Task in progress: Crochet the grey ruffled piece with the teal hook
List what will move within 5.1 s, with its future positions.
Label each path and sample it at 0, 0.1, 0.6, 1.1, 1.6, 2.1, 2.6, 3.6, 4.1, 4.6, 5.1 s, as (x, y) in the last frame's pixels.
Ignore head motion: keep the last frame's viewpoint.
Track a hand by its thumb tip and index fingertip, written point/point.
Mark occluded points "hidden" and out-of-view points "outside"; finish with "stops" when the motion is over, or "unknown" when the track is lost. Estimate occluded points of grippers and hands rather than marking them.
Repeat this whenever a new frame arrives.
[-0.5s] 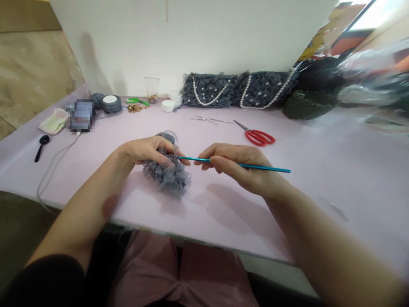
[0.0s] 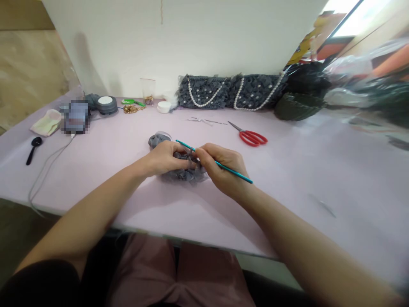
teal crochet hook: (214, 161) (215, 159) (226, 155) (229, 157) (237, 161) (224, 165) (215, 166) (224, 159) (208, 166) (215, 170) (217, 170)
grey ruffled crochet piece: (183, 169) (182, 166) (184, 159) (186, 161) (184, 156) (183, 153) (184, 165) (187, 167) (186, 174) (174, 173) (165, 174)
left hand: (198, 166)/(196, 162) (197, 163)/(193, 161) (185, 142)/(189, 142) (195, 145)/(191, 125) (187, 153)/(189, 121) (181, 149)/(190, 122) (192, 153)/(192, 136) (193, 153)/(194, 128) (196, 153)/(198, 135) (185, 152)/(191, 136) (174, 152)/(188, 143)
right hand: (196, 149)/(204, 166) (195, 148)/(204, 166) (204, 140)/(210, 162) (214, 145)/(209, 162) (208, 146)/(203, 160) (201, 152)/(199, 163) (200, 155)/(203, 166) (202, 147)/(218, 165) (197, 154)/(204, 167) (197, 161)/(208, 172) (198, 163)/(204, 174)

